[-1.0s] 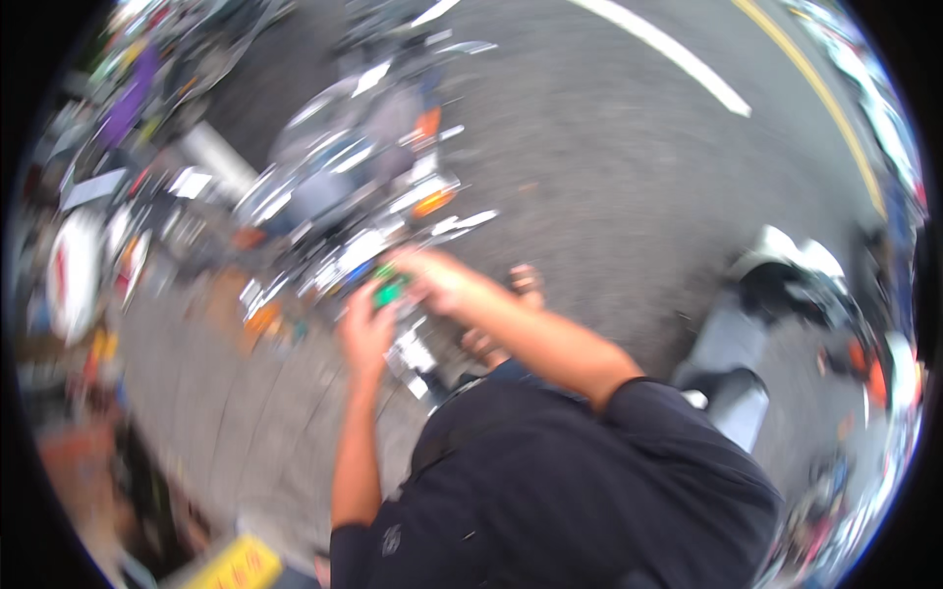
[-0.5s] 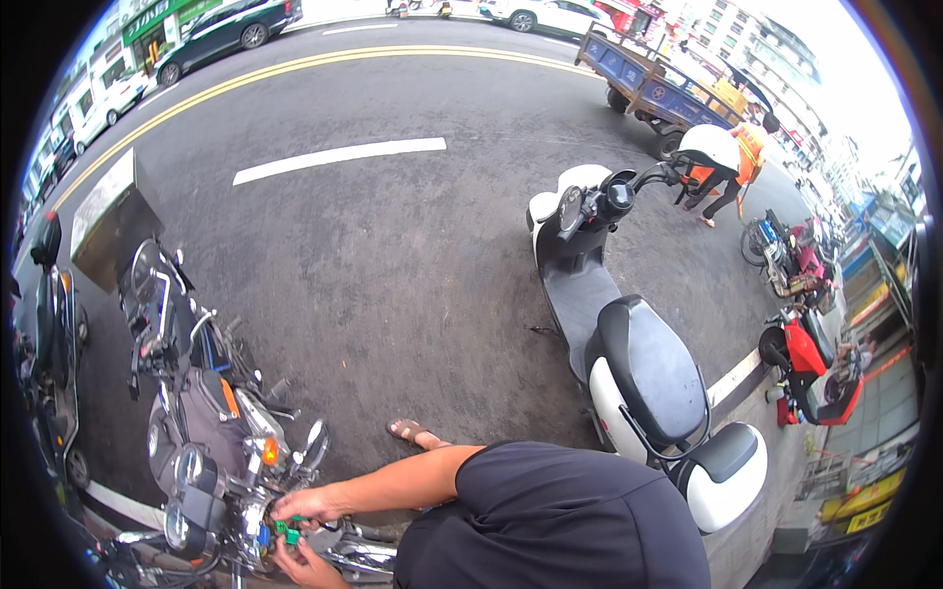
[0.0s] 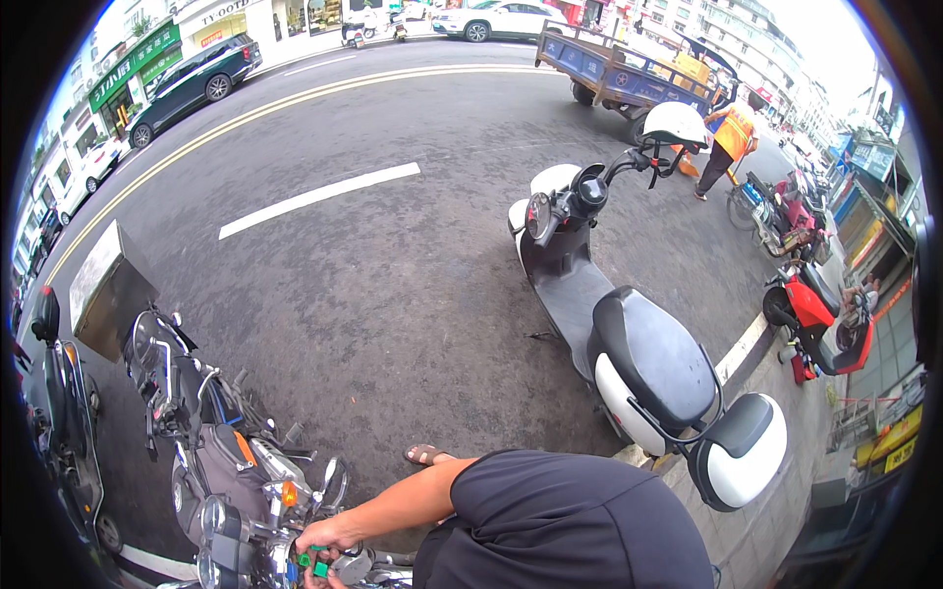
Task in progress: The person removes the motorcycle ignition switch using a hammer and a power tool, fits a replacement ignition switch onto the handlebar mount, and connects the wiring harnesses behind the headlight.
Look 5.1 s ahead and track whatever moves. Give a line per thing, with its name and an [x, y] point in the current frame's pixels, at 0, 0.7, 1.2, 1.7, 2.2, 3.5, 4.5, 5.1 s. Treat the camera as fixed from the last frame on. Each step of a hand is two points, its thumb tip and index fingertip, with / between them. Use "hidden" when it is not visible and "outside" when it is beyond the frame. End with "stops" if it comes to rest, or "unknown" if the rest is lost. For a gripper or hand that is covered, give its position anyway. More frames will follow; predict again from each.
ignition switch with black cable and green plug: [304, 560] [338, 551] [340, 552] [340, 553] hidden [350, 523] hidden [344, 556]
left hand: [330, 570]/[313, 568] [336, 565]/[325, 571] [336, 566]/[325, 573] [331, 561]/[325, 573] [329, 571]/[310, 571] [327, 576]/[311, 569] [331, 585]/[321, 580] [322, 559]/[312, 545]
right hand: [299, 552]/[306, 556] [312, 550]/[312, 554] [312, 551]/[313, 553] [311, 553]/[313, 555] [307, 561]/[313, 560] [335, 576]/[319, 556] [335, 573]/[303, 546] [324, 557]/[304, 536]

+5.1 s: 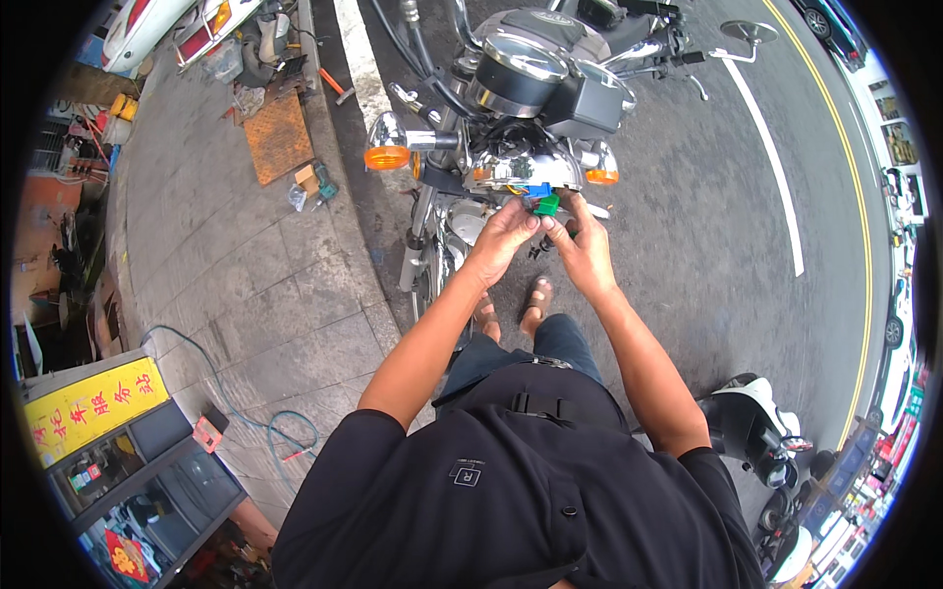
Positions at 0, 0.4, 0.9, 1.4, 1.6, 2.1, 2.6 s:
ignition switch with black cable and green plug: [542, 244] [542, 247] hidden hidden hidden [545, 280] [433, 404]
left hand: [534, 215]/[543, 198] [525, 212]/[535, 202] [520, 212]/[530, 198] [516, 209]/[524, 195] [517, 210]/[525, 195] [516, 301]/[518, 287] [443, 402]/[431, 372]
right hand: [542, 221]/[560, 193] [538, 225]/[555, 199] [534, 221]/[552, 197] [534, 216]/[547, 194] [536, 218]/[548, 198] [551, 268]/[546, 263] [374, 379]/[364, 384]

